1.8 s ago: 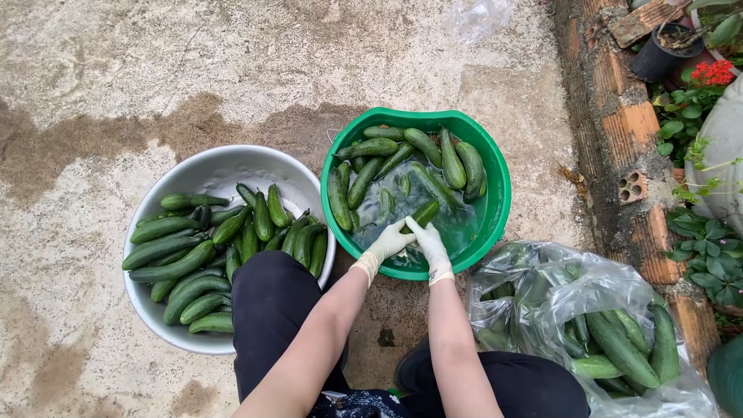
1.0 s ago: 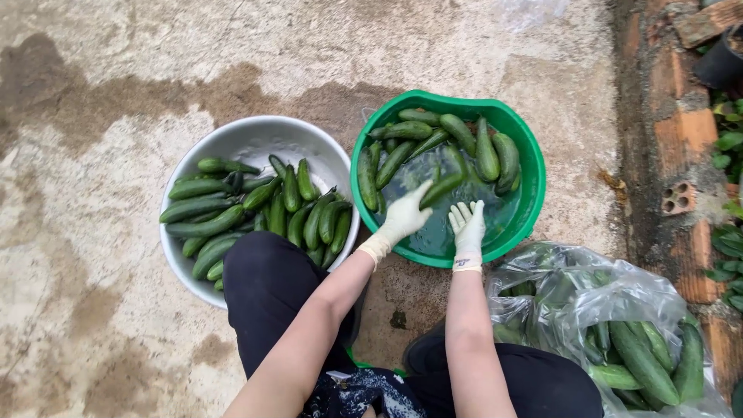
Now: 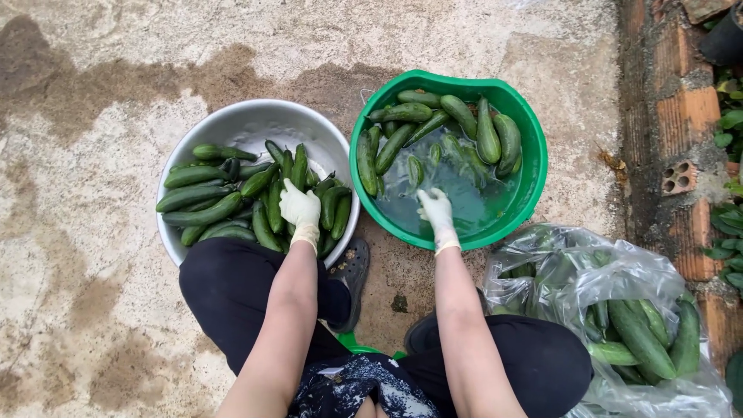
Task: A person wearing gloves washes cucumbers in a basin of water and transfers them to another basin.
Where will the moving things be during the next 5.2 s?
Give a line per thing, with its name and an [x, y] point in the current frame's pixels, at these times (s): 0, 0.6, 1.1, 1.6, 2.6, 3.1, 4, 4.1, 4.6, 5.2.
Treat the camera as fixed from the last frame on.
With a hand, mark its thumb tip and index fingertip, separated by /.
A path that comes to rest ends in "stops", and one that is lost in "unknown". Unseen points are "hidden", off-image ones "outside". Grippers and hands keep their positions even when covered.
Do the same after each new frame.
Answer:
short green cucumber: [416, 172] [419, 175] [440, 203] [433, 213] [431, 217] [433, 210] [433, 202] [431, 203] [430, 192] [429, 210]
left hand: [309, 193]/[285, 180] [409, 177]/[410, 151] [438, 222]/[439, 188] [443, 201]/[436, 209] [439, 232]/[431, 210] [430, 219]/[427, 205] [429, 201]/[427, 191] [433, 207]/[430, 197] [430, 181]/[416, 185] [428, 215]/[420, 204]
right hand: [416, 190]/[431, 190] [416, 191]/[425, 191] [451, 199]/[450, 194] [436, 194]/[441, 193] [448, 192]/[450, 202] [443, 198]/[449, 209] [450, 191]/[457, 201] [445, 195]/[454, 202] [447, 188]/[446, 193] [439, 202]/[445, 211]

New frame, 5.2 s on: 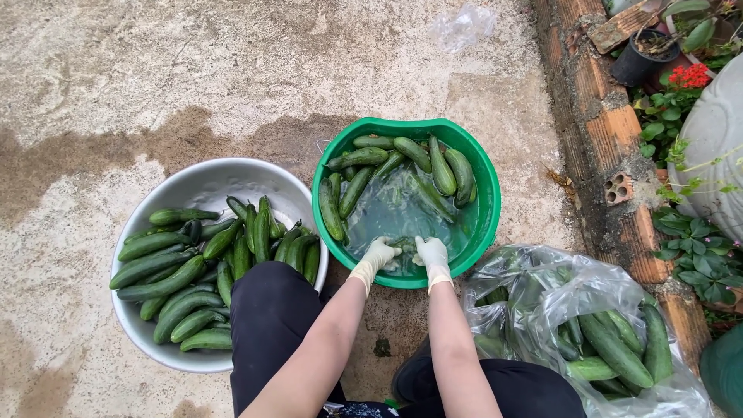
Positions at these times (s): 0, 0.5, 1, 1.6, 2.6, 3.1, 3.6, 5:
left hand: [404, 250]/[394, 240] [408, 228]/[397, 225] [404, 222]/[404, 236] [415, 247]/[403, 239] [415, 247]/[400, 238] [404, 231]/[404, 240] [408, 247]/[399, 243] [413, 240]/[400, 232]
right hand: [413, 236]/[420, 244] [414, 216]/[417, 216] [413, 219]/[417, 215] [414, 226]/[416, 234] [405, 227]/[419, 238] [395, 232]/[408, 243] [403, 235]/[416, 247] [415, 224]/[422, 225]

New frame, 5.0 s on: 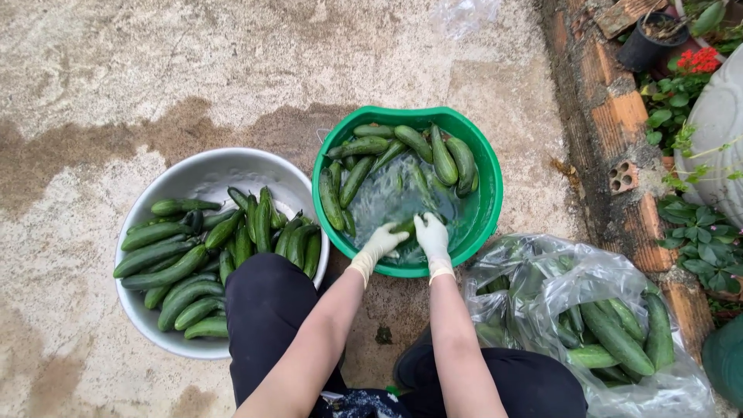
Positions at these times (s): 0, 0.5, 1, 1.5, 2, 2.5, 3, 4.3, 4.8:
short green cucumber: [407, 226] [413, 206] [345, 124] [223, 227] [231, 239] [232, 226] [233, 212] stops
long thick green cucumber: [423, 188] [423, 188] [423, 188] [423, 188] [422, 206] [419, 211] [414, 217] [421, 226] [406, 237]
left hand: [411, 232]/[398, 224] [414, 209]/[400, 200] [336, 138]/[333, 118] [230, 230]/[220, 231] [233, 249]/[217, 247] [286, 181]/[280, 175] [411, 220]/[402, 214] [410, 239]/[403, 227] [401, 238]/[394, 242]
right hand: [413, 215]/[420, 216] [428, 204]/[429, 198] [414, 211]/[414, 200] [418, 222]/[425, 218] [424, 223]/[440, 217] [399, 233]/[418, 234] [386, 244]/[388, 248] [438, 202]/[448, 210] [413, 240]/[410, 218]

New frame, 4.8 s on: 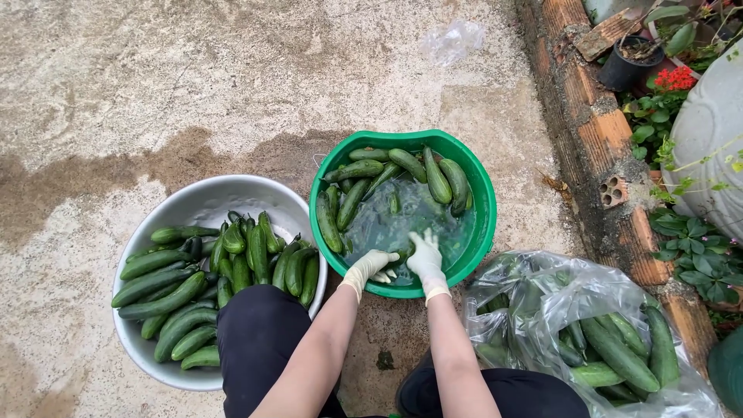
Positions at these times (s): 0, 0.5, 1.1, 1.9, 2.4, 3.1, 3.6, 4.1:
long thick green cucumber: [405, 252] [417, 228] [408, 245] [410, 243] [412, 240] [410, 244] [407, 237] [412, 235]
left hand: [401, 254]/[393, 259] [406, 235]/[395, 224] [411, 249]/[404, 246] [412, 258]/[401, 247] [411, 267]/[406, 234] [406, 258]/[400, 236] [405, 231]/[406, 240] [415, 252]/[406, 228]
right hand: [412, 256]/[408, 235] [399, 227]/[412, 230] [410, 229]/[436, 225] [402, 227]/[427, 234] [409, 225]/[421, 243] [417, 229]/[432, 237] [415, 213]/[421, 219] [408, 214]/[422, 225]

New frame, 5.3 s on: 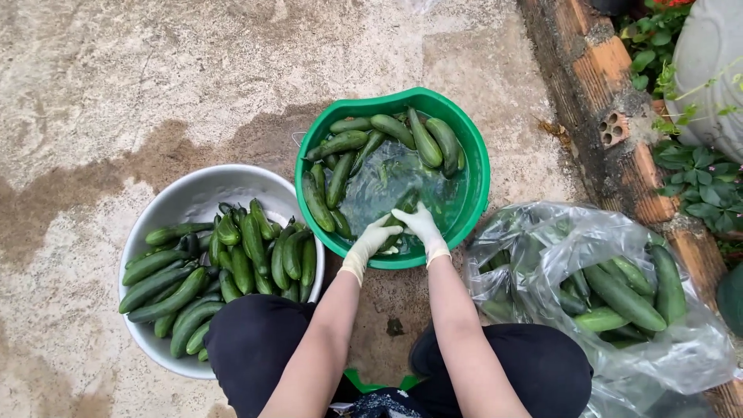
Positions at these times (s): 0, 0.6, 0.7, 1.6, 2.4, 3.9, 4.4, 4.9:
long thick green cucumber: [398, 216] [404, 223] [406, 220] [380, 194] [244, 246] [247, 264] stops
medium green cucumber: hidden hidden hidden [422, 170] [422, 170] [381, 190] [396, 224] [405, 221]
left hand: [406, 228]/[395, 212] [406, 218]/[406, 215] [403, 214]/[405, 217] [387, 209]/[375, 203] [262, 257]/[235, 259] [392, 207]/[379, 193] [400, 223]/[392, 211] [406, 211]/[402, 215]
right hand: [387, 209]/[410, 203] [426, 184]/[421, 193] [434, 183]/[420, 190] [442, 187]/[425, 187] [422, 189]/[413, 193] [380, 229]/[385, 215] [395, 209]/[414, 204] [412, 194]/[420, 198]

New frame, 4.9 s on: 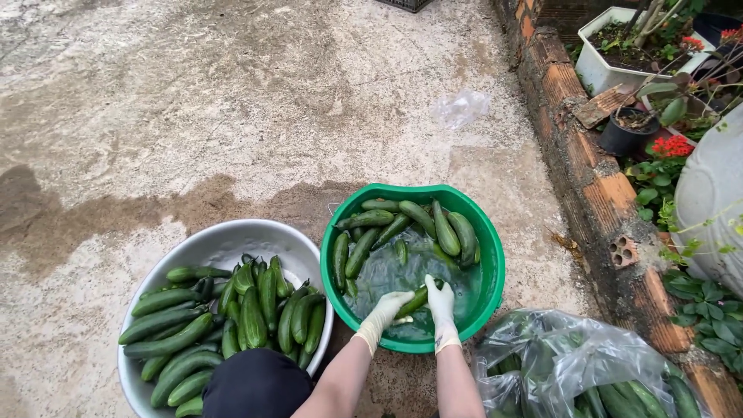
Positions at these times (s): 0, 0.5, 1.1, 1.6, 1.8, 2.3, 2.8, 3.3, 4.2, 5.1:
medium green cucumber: [417, 300] [404, 288] [400, 288] [419, 290] [409, 295] [420, 288] [421, 293] [412, 294] [424, 281] [415, 288]
left hand: [419, 290]/[413, 294] [399, 280]/[387, 274] [409, 297]/[396, 280] [405, 290]/[402, 284] [397, 292]/[396, 287] [408, 292]/[402, 291] [408, 296]/[406, 289] [406, 288]/[406, 286] [403, 280]/[405, 275] [408, 287]/[399, 278]
right hand: [427, 275]/[434, 281] [424, 281]/[430, 290] [412, 282]/[419, 285] [429, 275]/[440, 285] [423, 286]/[428, 287] [417, 278]/[443, 282] [419, 282]/[445, 285] [412, 285]/[426, 273] [443, 268]/[450, 270] [420, 282]/[432, 289]

